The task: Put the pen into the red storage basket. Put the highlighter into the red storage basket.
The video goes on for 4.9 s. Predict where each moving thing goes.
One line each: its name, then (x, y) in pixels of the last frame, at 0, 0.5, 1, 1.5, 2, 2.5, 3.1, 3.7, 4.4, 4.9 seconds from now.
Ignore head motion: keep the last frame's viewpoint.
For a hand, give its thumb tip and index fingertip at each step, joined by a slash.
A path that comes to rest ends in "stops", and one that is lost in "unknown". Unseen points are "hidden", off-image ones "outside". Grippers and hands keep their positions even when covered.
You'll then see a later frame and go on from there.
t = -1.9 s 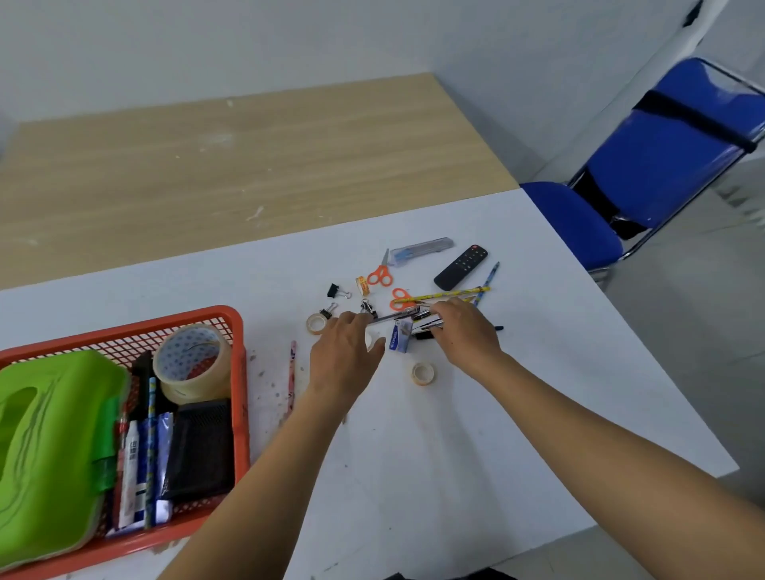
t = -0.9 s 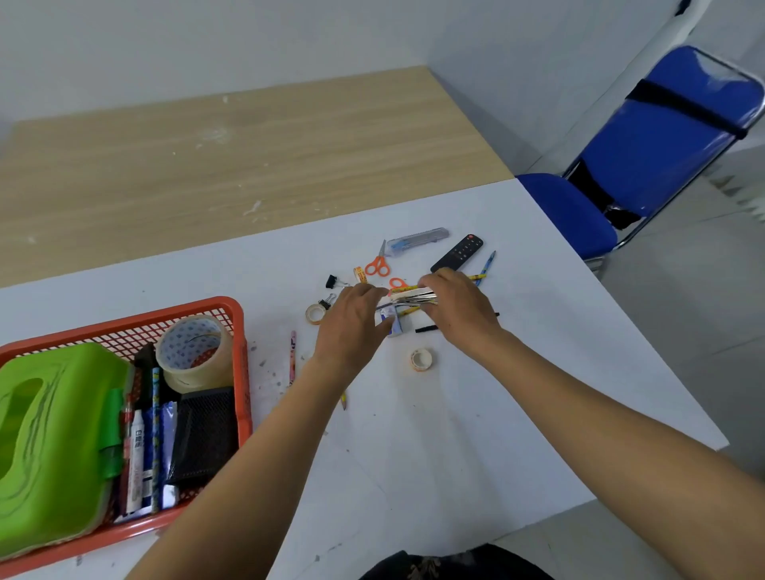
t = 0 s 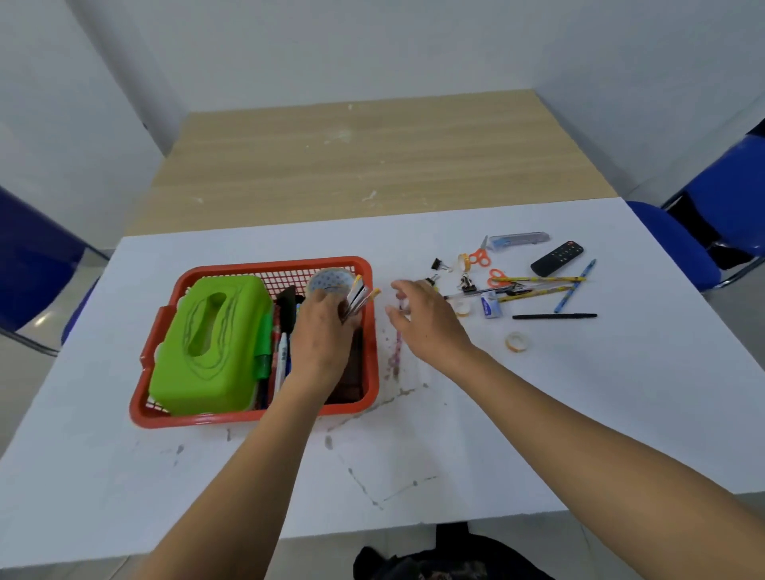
bunch of white and silver pens: (357, 300) (297, 350) (299, 352) stops
pink patterned pencil: (397, 353) (397, 353) (397, 353) (397, 353) (403, 318) (379, 278) (283, 316) (288, 341) (293, 368) (293, 368)
left hand: (357, 312)/(343, 299) (310, 363)/(292, 370) (326, 325)/(313, 315) (379, 309)/(367, 292) (372, 311)/(363, 295) (385, 295)/(380, 293) (287, 331)/(285, 325) (318, 321)/(310, 313) (472, 262)/(463, 247) (477, 251)/(467, 238)
right hand: (389, 304)/(394, 283) (366, 336)/(369, 335) (366, 333)/(370, 328) (398, 325)/(410, 319) (412, 342)/(418, 348) (382, 309)/(394, 313) (363, 335)/(370, 324) (367, 329)/(374, 321) (489, 267)/(493, 258) (521, 247)/(511, 227)

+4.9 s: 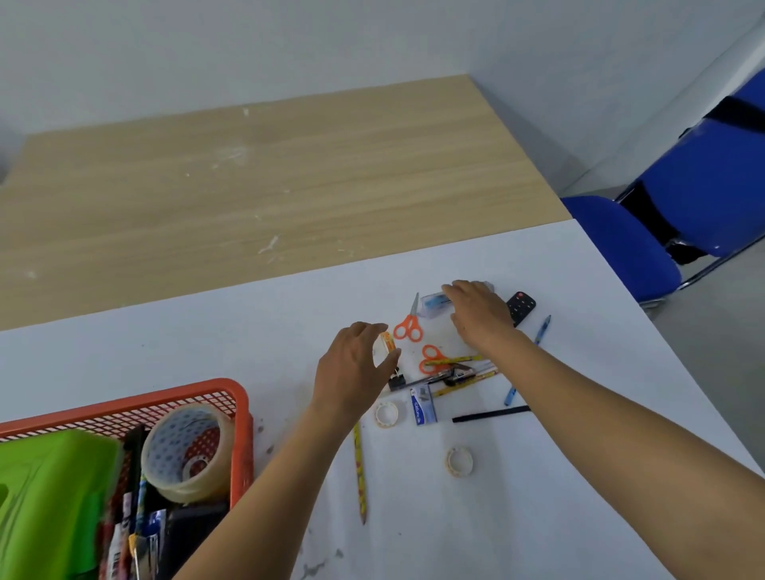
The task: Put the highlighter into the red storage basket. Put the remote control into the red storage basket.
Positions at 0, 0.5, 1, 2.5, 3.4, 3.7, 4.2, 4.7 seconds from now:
clear and blue plastic case: (445, 300) (427, 304) (367, 342) (132, 528) (125, 550) stops
black remote control: (518, 310) (518, 310) (518, 310) (518, 310) (518, 310) (518, 310) (506, 316) (499, 308)
left hand: (396, 345)/(384, 321) (387, 340)/(375, 315) (346, 368)/(334, 322) outside (336, 454)/(319, 407) (391, 416)/(375, 374) (422, 371)/(407, 339) (409, 368)/(395, 341)
right hand: (459, 311)/(445, 282) (439, 305)/(428, 292) (377, 345)/(368, 323) (217, 528)/(237, 445) (360, 432)/(370, 395) (434, 396)/(444, 371) (475, 327)/(512, 319) (481, 327)/(506, 321)

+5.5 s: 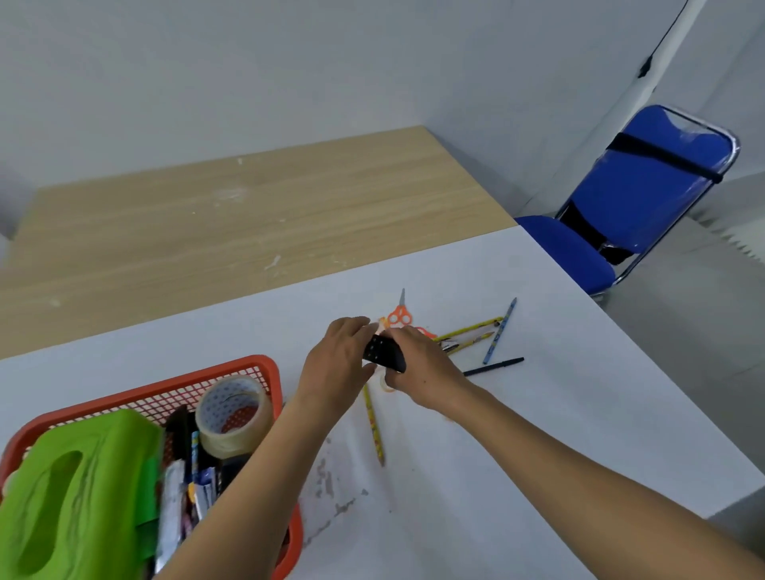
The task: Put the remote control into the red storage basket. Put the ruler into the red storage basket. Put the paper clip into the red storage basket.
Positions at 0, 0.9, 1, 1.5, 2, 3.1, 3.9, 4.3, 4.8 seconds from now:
black remote control: (385, 353) (178, 449) (183, 471) (204, 510) (197, 530) stops
yellow patterned pencil: (373, 422) (373, 422) (373, 422) (373, 422) (358, 415) (238, 419) (200, 468) (180, 493) (180, 493)
left hand: (372, 361)/(375, 322) (189, 480)/(152, 485) (194, 502)/(156, 509) (207, 484)/(173, 480) (289, 446)/(273, 425) (258, 423)/(266, 432) (205, 466)/(200, 453) (328, 385)/(325, 370) (356, 369)/(340, 347)
right hand: (384, 371)/(380, 339) (277, 450)/(281, 421) (279, 449)/(282, 405) (275, 449)/(279, 410) (356, 409)/(364, 397) (283, 441)/(287, 438) (277, 453)/(281, 454) (348, 390)/(349, 371) (380, 366)/(385, 340)

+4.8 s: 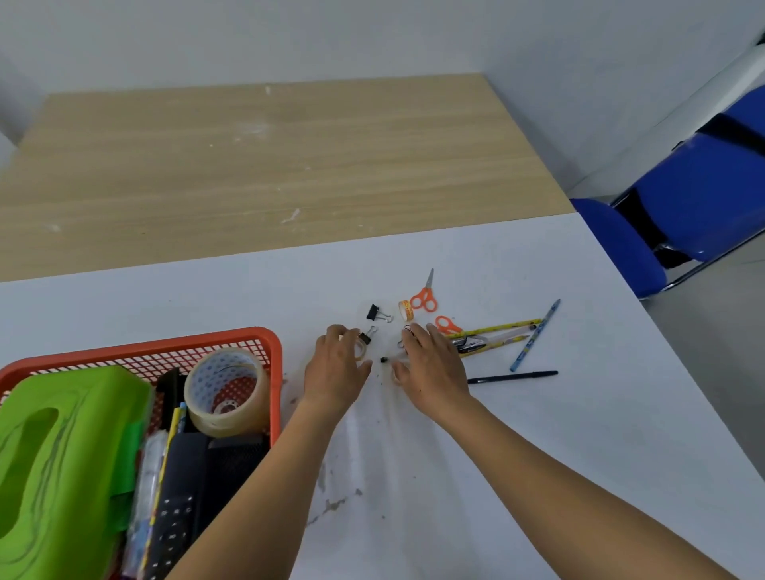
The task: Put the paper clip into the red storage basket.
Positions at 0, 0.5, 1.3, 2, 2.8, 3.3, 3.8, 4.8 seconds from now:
small tape roll: (402, 374) (402, 374) (402, 374) (402, 374) (397, 360) (254, 356) hidden hidden
left hand: (368, 356)/(354, 327) (367, 344)/(354, 324) (225, 390)/(200, 368) (400, 382)/(389, 353) (403, 366)/(395, 341) (264, 359)/(250, 332) (240, 389)/(224, 375) (431, 427)/(425, 384)
right hand: (396, 356)/(405, 327) (390, 357)/(406, 329) (315, 386)/(331, 350) (411, 382)/(425, 353) (422, 396)/(439, 351) (353, 398)/(371, 349) (333, 414)/(348, 361) (469, 425)/(462, 403)

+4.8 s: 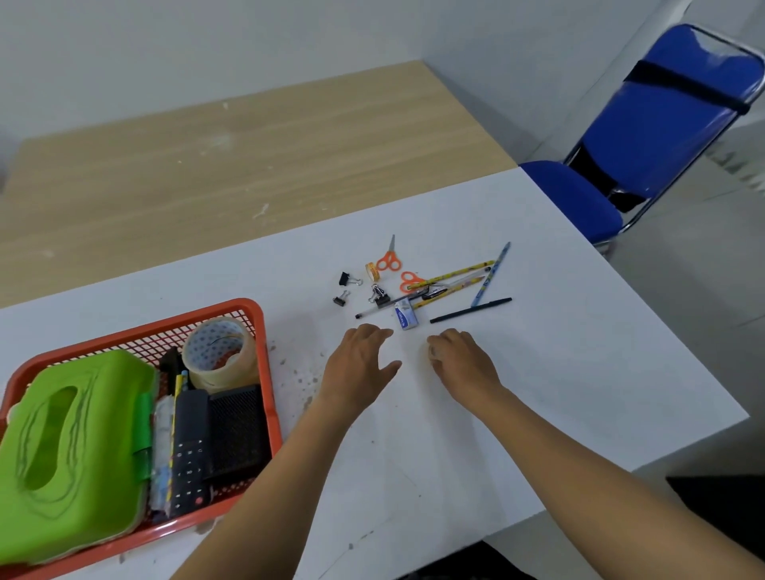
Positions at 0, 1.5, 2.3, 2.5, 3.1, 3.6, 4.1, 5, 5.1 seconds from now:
small tape roll: (433, 350) (218, 347) hidden hidden hidden hidden hidden hidden hidden
small blue and white box: (406, 315) (406, 315) (401, 313) (399, 312) (298, 307) (204, 338) (211, 341) (222, 347) (222, 347)
left hand: (400, 355)/(391, 323) (231, 352)/(218, 341) (317, 330)/(306, 309) (323, 329)/(312, 308) (292, 302)/(289, 293) (209, 335)/(201, 322) (243, 312)/(232, 299) (333, 295)/(320, 275) (329, 293)/(316, 273)
right hand: (438, 356)/(431, 340) (253, 374)/(256, 365) (391, 319)/(404, 297) (397, 317)/(402, 302) (292, 320)/(295, 287) (307, 339)/(307, 313) (336, 330)/(336, 309) (381, 268)/(373, 267) (372, 265)/(368, 263)

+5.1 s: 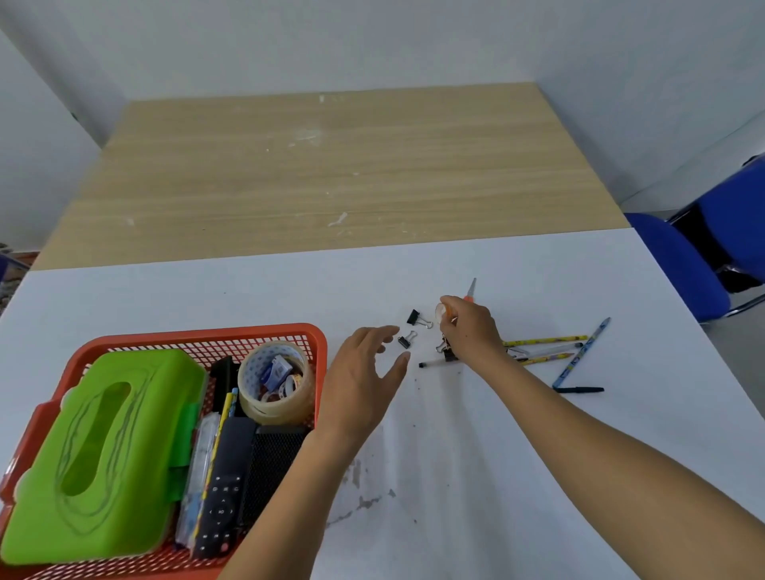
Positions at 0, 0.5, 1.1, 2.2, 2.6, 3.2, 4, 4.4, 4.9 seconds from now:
small orange-edged tape roll: (442, 315) (385, 368) (265, 378) hidden hidden hidden hidden hidden hidden
small black binder clip: (405, 341) (405, 341) (405, 341) (409, 343) (409, 342) (336, 341) hidden hidden hidden
left hand: (408, 350)/(397, 322) (397, 384)/(390, 344) (274, 375)/(260, 351) (413, 341)/(403, 326) (408, 340)/(403, 332) (344, 338)/(336, 324) (347, 357)/(342, 338) (411, 340)/(403, 318) (409, 325)/(413, 310)
right hand: (451, 315)/(445, 309) (393, 371)/(391, 352) (386, 400)/(379, 396) (436, 366)/(440, 337) (441, 376)/(442, 343) (351, 375)/(359, 341) (340, 393)/(348, 363) (436, 360)/(441, 335) (448, 360)/(448, 336)

